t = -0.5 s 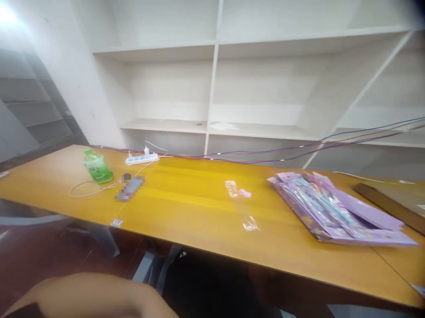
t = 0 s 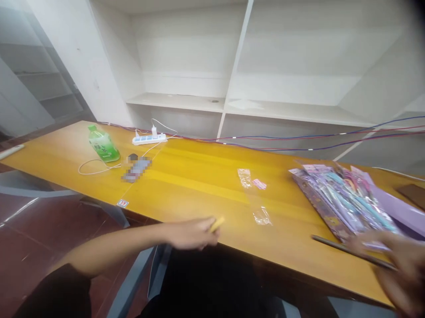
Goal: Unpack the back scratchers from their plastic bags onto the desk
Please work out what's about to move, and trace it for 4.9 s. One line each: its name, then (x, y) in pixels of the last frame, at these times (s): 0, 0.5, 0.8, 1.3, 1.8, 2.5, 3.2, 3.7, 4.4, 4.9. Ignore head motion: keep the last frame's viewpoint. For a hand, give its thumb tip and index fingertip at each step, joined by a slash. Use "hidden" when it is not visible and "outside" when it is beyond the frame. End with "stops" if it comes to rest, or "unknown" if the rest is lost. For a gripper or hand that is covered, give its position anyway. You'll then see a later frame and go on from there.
yellow handle grip: (216, 225) hidden hidden hidden (282, 193) stops
clear plastic bag: (254, 198) (254, 198) (252, 192) (211, 178) (208, 173) (219, 170) (237, 176) stops
pink label card: (259, 185) (259, 185) (259, 185) (257, 178) (222, 202) (188, 190) (189, 189) (186, 179) (178, 181) (178, 181)
blue back scratcher with metal shaft: hidden hidden hidden hidden hidden hidden hidden hidden (221, 186) (210, 191)
blue handle grip: hidden hidden hidden hidden hidden hidden hidden hidden (220, 210) (193, 209)
clear plastic bag: hidden hidden hidden hidden hidden hidden hidden hidden (220, 195) (202, 197)
purple label card: hidden hidden hidden hidden hidden hidden hidden hidden (223, 157) (225, 173)

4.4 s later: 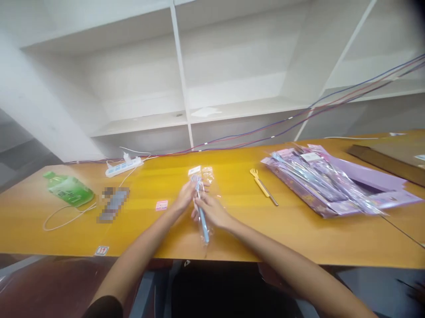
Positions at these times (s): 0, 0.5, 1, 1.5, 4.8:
blue back scratcher with metal shaft: (200, 201) (193, 210) (194, 210) (197, 206) (209, 221)
blue handle grip: (205, 228) (179, 235) (179, 237) (182, 220) (186, 228)
clear plastic bag: (201, 212) (187, 219) (187, 221) (189, 211) (197, 226)
purple label card: (195, 172) (203, 185) (205, 187) hidden (232, 213)
left hand: (196, 183)/(201, 184) (204, 192)/(205, 194) (206, 194)/(209, 194) (206, 186)/(211, 194) unknown
right hand: (197, 195)/(196, 205) (205, 191)/(207, 188) (206, 192)/(206, 190) (208, 188)/(209, 190) (263, 240)/(270, 254)

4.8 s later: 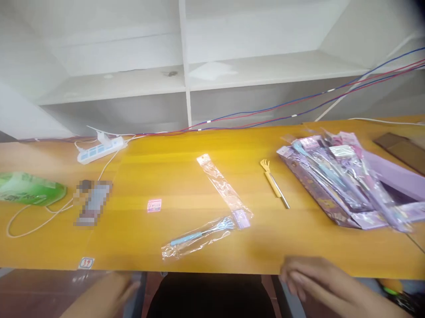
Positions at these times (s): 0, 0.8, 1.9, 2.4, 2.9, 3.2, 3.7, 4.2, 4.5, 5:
clear plastic bag: (224, 187) (219, 178) (225, 153) stops
blue back scratcher with metal shaft: (212, 230) (211, 226) (203, 212) (200, 209) (192, 205) (193, 203) (192, 204) (193, 207) (188, 208) (188, 210)
blue handle grip: (186, 238) hidden hidden (174, 231) (175, 231) (174, 229) (174, 228) (175, 230) (169, 230) (168, 232)
clear plastic bag: (199, 237) (206, 226) (192, 220) (190, 217) (182, 219) (183, 217) (183, 217) (182, 220) (179, 220) (179, 221)
purple label card: (241, 218) (241, 218) (224, 196) (222, 190) (205, 180) (205, 182) (205, 182) (206, 185) (208, 189) (207, 189)
right hand: (285, 270)/(288, 281) (228, 195)/(230, 190) (223, 200)/(220, 188) (227, 190)/(227, 179) (210, 180)/(211, 178) (209, 186)/(207, 181) (210, 186)/(206, 181) (211, 187)/(208, 187) (216, 180)/(218, 182) (214, 184)/(211, 187)

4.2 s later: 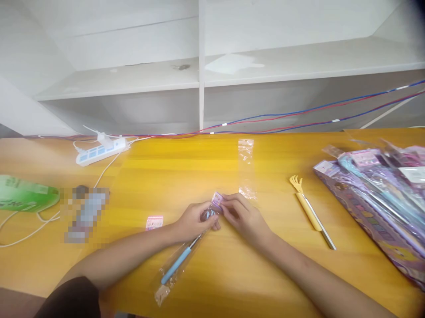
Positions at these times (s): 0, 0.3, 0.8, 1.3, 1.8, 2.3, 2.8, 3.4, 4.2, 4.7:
blue back scratcher with metal shaft: (201, 232) (194, 234) (194, 237) (201, 257) (200, 261) (219, 232) (220, 225) stops
blue handle grip: (176, 265) (169, 266) (168, 269) (163, 281) (164, 290) (196, 263) (198, 257) (195, 256) (189, 255) (189, 256)
clear plastic bag: (186, 250) (182, 251) (181, 253) (185, 270) (186, 274) (214, 236) (217, 234) (216, 235) (220, 227) (219, 229)
purple label card: (217, 201) (220, 208) (219, 209) (221, 196) (160, 219) stops
left hand: (220, 216)/(221, 215) (217, 216)/(220, 216) (218, 218)/(221, 217) (226, 252)/(232, 248) (229, 252)/(234, 248) (227, 242)/(226, 229) (225, 234)/(226, 225) (227, 234)/(225, 227) (225, 231)/(224, 228) (225, 231)/(227, 225)
right hand: (224, 207)/(221, 207) (231, 200)/(234, 202) (229, 206)/(225, 208) (221, 194)/(223, 199) (222, 194)/(213, 203) (251, 191)/(252, 186) (245, 196)/(246, 188) (250, 197)/(246, 196) (260, 192)/(263, 193) (259, 191)/(263, 179)

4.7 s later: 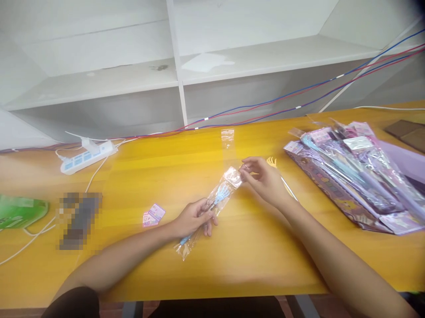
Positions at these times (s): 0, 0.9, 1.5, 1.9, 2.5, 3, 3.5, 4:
blue back scratcher with metal shaft: (211, 208) (188, 174) (178, 174) (182, 181) (180, 173) (202, 213) (224, 244) (240, 173)
blue handle grip: (186, 238) (199, 200) (198, 196) (207, 202) (206, 192) (240, 228) (272, 263) (275, 213)
clear plastic bag: (210, 210) (187, 178) (175, 175) (168, 176) (144, 159) (156, 149) (229, 157) (240, 156)
left hand: (215, 211)/(217, 207) (199, 190)/(197, 188) (193, 187)/(189, 184) (179, 174)/(178, 174) (161, 160)/(163, 162) (171, 153)/(168, 147) (231, 154)/(227, 150) (216, 169)/(220, 160)
right hand: (240, 173)/(243, 162) (207, 216)/(206, 201) (212, 209)/(211, 205) (214, 213)/(217, 213) (214, 203)/(220, 213) (253, 236)/(267, 247) (291, 270)/(306, 289) (287, 227)/(290, 247)

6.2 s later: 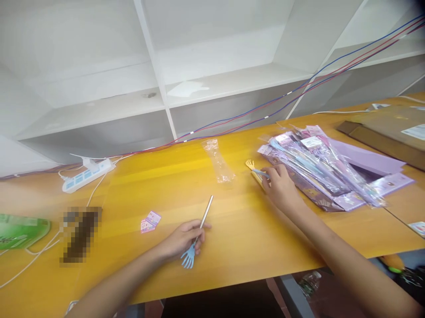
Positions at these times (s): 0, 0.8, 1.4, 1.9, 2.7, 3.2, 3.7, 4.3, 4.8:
blue back scratcher with metal shaft: (199, 230) (241, 197) (251, 179) (256, 170) (259, 180) stops
bagged purple back scratcher: hidden hidden hidden hidden (321, 163) (228, 187) (190, 232) (178, 245) (178, 250)
left hand: (205, 229)/(210, 229) (229, 225)/(242, 220) (213, 240)/(225, 238) (212, 240)/(225, 238) (213, 240)/(225, 238) (191, 204)/(202, 203) (200, 215)/(202, 209) (196, 217)/(203, 219) (203, 223)/(200, 237)
right hand: (262, 177)/(261, 171) (250, 211)/(243, 205) (258, 191)/(261, 185) (259, 177)/(266, 171) (294, 151)/(297, 152) (235, 171)/(235, 173) (205, 196)/(202, 190) (199, 207)/(197, 202) (200, 209)/(198, 209)

